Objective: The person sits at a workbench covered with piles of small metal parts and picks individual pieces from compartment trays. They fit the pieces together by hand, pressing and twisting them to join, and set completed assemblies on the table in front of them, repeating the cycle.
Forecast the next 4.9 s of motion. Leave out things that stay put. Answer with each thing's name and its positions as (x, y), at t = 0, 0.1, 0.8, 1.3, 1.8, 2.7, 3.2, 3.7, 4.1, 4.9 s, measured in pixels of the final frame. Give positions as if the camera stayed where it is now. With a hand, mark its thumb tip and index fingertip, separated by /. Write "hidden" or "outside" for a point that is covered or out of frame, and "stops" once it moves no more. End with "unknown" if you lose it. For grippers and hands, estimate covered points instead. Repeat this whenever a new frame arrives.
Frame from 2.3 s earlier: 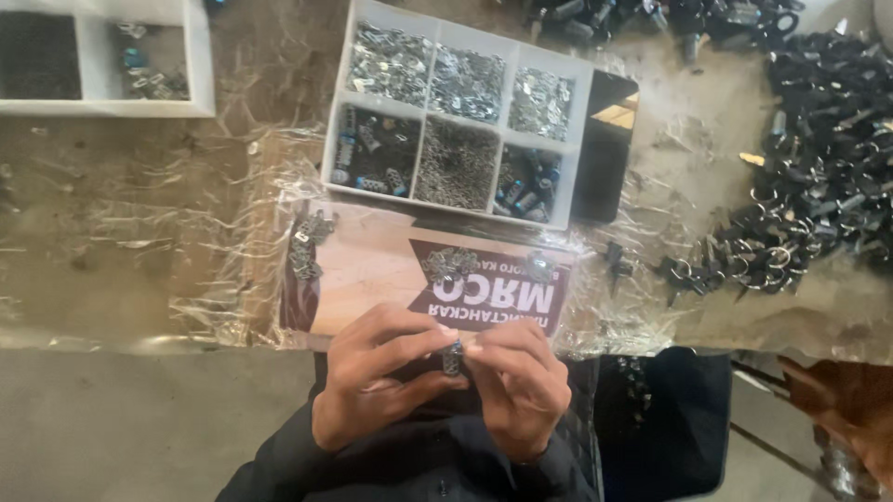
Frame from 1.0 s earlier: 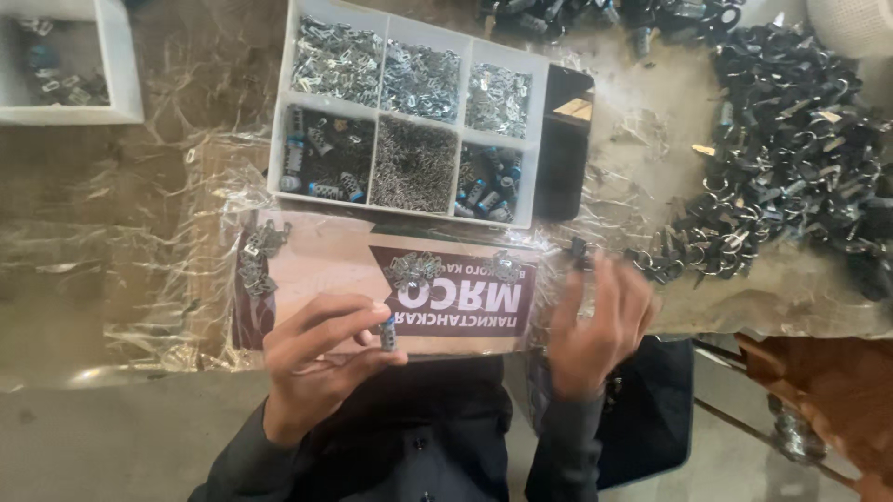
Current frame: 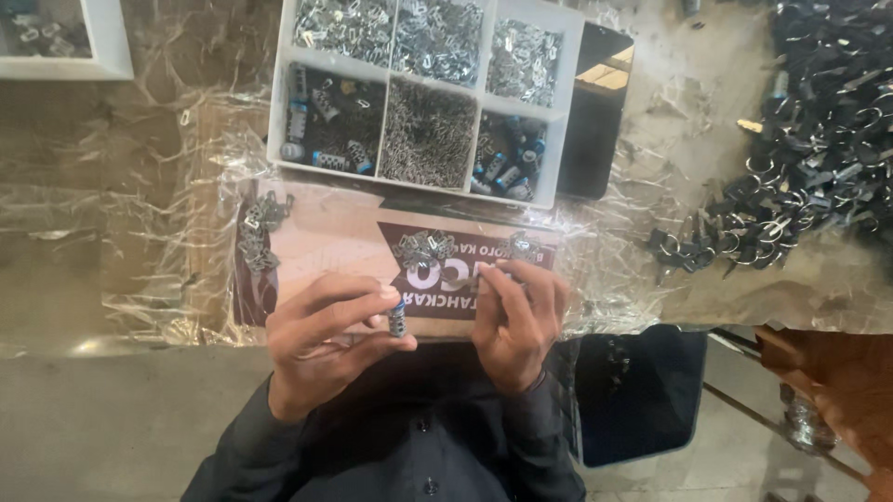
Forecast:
silver lock cylinder with blue cap: (398, 318) (400, 322) (376, 352) (408, 359) (432, 368) (445, 370) (453, 369) (461, 369) stops
black-headed keys on a ring: (505, 278) (505, 282) (492, 293) stops
left hand: (410, 339)/(391, 294) (414, 343)/(397, 295) (399, 371)/(364, 330) (422, 382)/(399, 339) (441, 396)/(425, 344) (444, 393)/(438, 351) (460, 399)/(451, 347) (466, 396)/(460, 348) (465, 404)/(460, 355) (461, 397)/(459, 355)
right hand: (486, 282)/(486, 267) (491, 279)/(492, 269) (415, 328)/(442, 281) (434, 350)/(434, 326) (464, 367)/(475, 357) (463, 363)/(462, 345) (502, 314)/(539, 274) (496, 358)/(506, 353) (481, 378)/(496, 369) (474, 384)/(479, 363)

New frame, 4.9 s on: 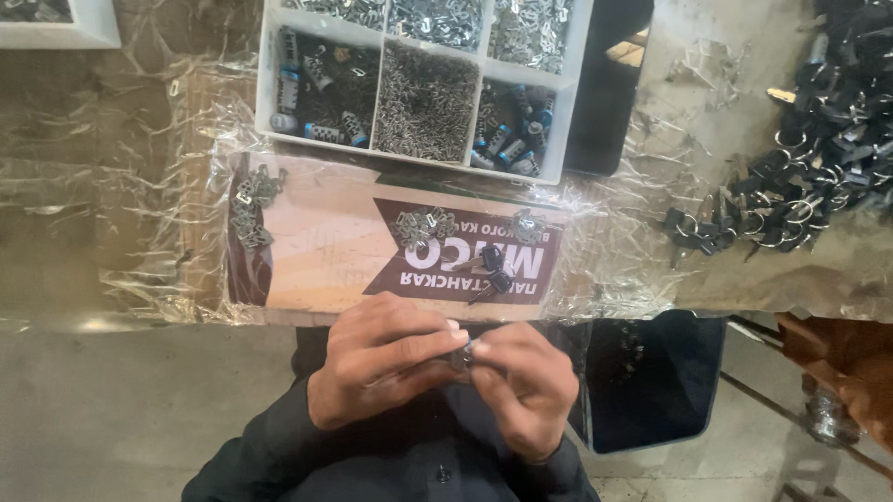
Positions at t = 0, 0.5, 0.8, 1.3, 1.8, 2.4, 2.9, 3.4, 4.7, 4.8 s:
silver lock cylinder with blue cap: (462, 356) (469, 360) (469, 360) (452, 361) (450, 349) (454, 349) (460, 361) (455, 355) (376, 330) (386, 332)
left hand: (462, 378)/(459, 335) (472, 384)/(469, 339) (470, 384)/(470, 337) (458, 393)/(449, 338) (459, 376)/(448, 324) (459, 380)/(452, 326) (461, 385)/(458, 333) (459, 379)/(448, 330) (392, 351)/(362, 303) (400, 355)/(374, 309)
right hand: (476, 365)/(482, 344) (484, 364)/(484, 352) (485, 362)/(487, 350) (508, 323)/(522, 305) (531, 286)/(544, 263) (499, 320)/(515, 305) (471, 390)/(479, 379) (478, 367)/(488, 362) (393, 318)/(414, 270) (406, 324)/(413, 298)

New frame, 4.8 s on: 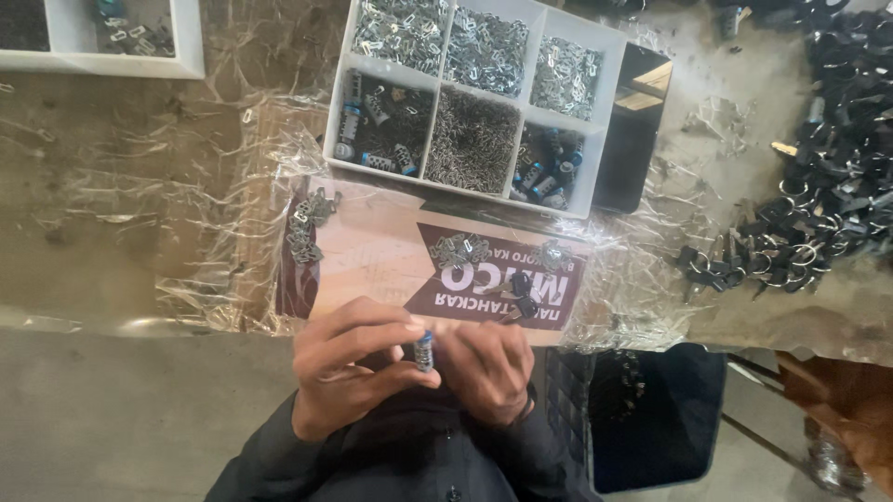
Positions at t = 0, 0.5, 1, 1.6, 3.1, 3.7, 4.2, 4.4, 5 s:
silver lock cylinder with blue cap: (424, 351) (455, 371) (455, 374) (469, 375) (453, 330) (462, 347) (448, 333) (434, 339) hidden
black-headed keys on a ring: (522, 296) (522, 296) (522, 296) (522, 296) (518, 337) (489, 355) (492, 340) (487, 342) hidden
left hand: (435, 374)/(416, 328) (458, 399)/(450, 344) (463, 400)/(448, 349) (466, 403)/(467, 360) (450, 340)/(455, 317) (454, 355)/(461, 335) (438, 348)/(437, 317) (431, 344)/(426, 321) (392, 327)/(374, 295)
right hand: (434, 346)/(446, 321) (478, 395)/(483, 382) (482, 385)/(485, 382) (479, 374)/(481, 350) (530, 320)/(525, 322) (494, 329)/(490, 334) (480, 342)/(484, 318) (471, 358)/(471, 337) (610, 228)/(641, 169)

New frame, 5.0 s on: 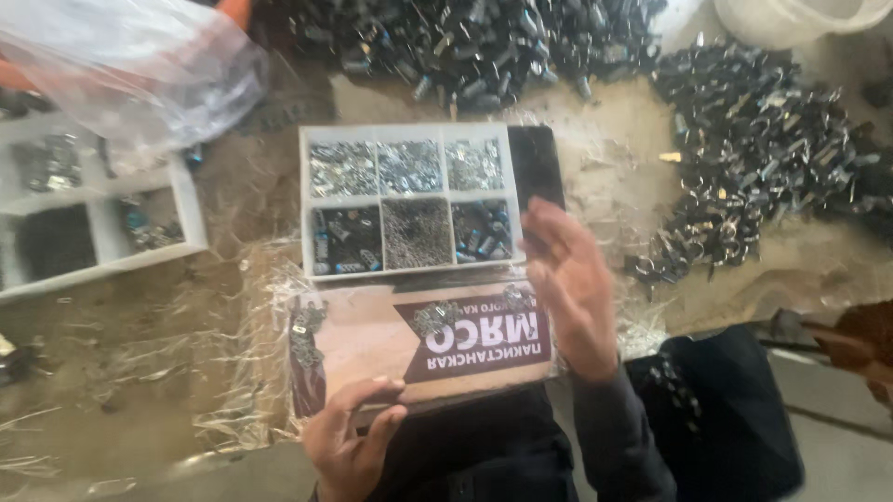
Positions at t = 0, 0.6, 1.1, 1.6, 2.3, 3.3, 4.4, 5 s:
silver lock cylinder with blue cap: hidden hidden hidden hidden (461, 227) (402, 216) (401, 242) (406, 242)
left hand: (400, 404)/(377, 380) (399, 387)/(384, 367) (375, 340)/(365, 320) (451, 310)/(448, 275) (456, 279)/(452, 221) (406, 246)/(388, 194) (418, 250)/(398, 209) (418, 250)/(403, 209)
right hand: (537, 264)/(546, 213) (522, 358)/(522, 337) (515, 337)/(519, 320) (476, 245)/(490, 232) (476, 231)/(474, 217) (422, 218)/(420, 203) (426, 222)/(424, 225) (434, 222)/(427, 227)

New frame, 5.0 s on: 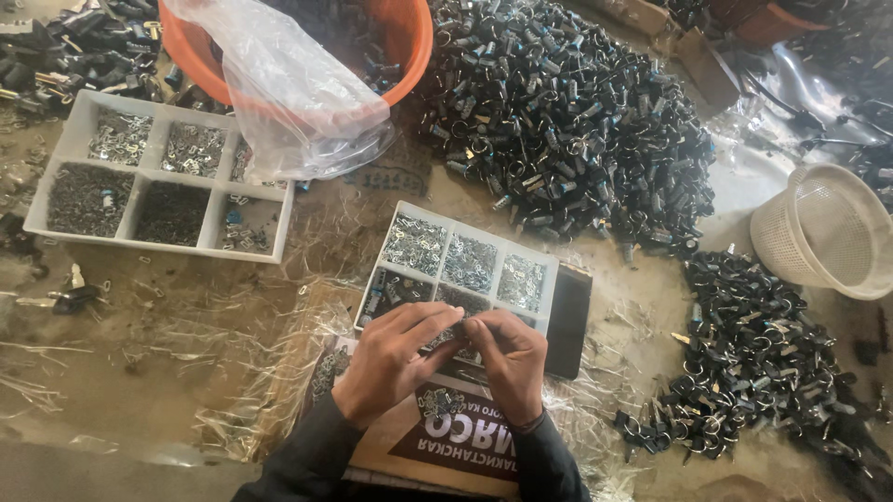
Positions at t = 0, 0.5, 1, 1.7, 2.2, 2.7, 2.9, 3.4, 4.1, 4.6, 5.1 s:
right hand: (473, 325)/(465, 326) (466, 316)/(469, 304) (470, 315)/(469, 305) (469, 318)/(463, 320) (468, 323)/(463, 320) (467, 330)/(461, 329) (466, 334)/(463, 330) (468, 310)/(472, 305) (463, 323)/(462, 316) (459, 324)/(461, 317) (471, 313)/(475, 306)

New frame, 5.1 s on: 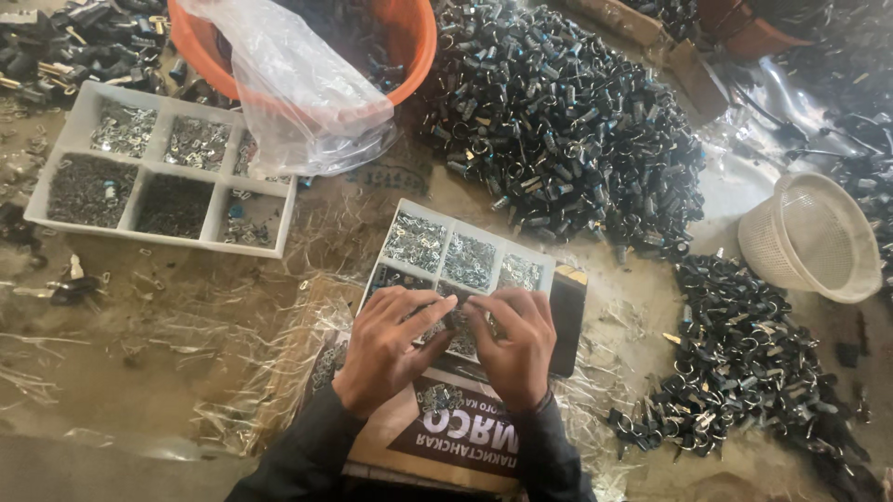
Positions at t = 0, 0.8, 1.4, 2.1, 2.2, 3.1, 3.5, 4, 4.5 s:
silver lock cylinder with blue cap: (440, 322) (448, 324) (443, 321) (442, 324) (442, 324) (441, 328) (439, 332) (420, 327) (433, 446)
left hand: (450, 334)/(451, 299) (448, 332)/(454, 302) (451, 333)/(450, 300) (449, 333)/(446, 300) (449, 333)/(446, 300) (453, 337)/(446, 305) (452, 342)/(450, 311) (429, 346)/(417, 309) (442, 462)/(433, 454)
right hand: (470, 310)/(473, 303) (464, 327)/(464, 314) (458, 321)/(462, 305) (464, 325)/(464, 321) (465, 324)/(464, 320) (481, 318)/(481, 319) (459, 332)/(458, 315) (577, 397)/(592, 386) (609, 432)/(627, 420)

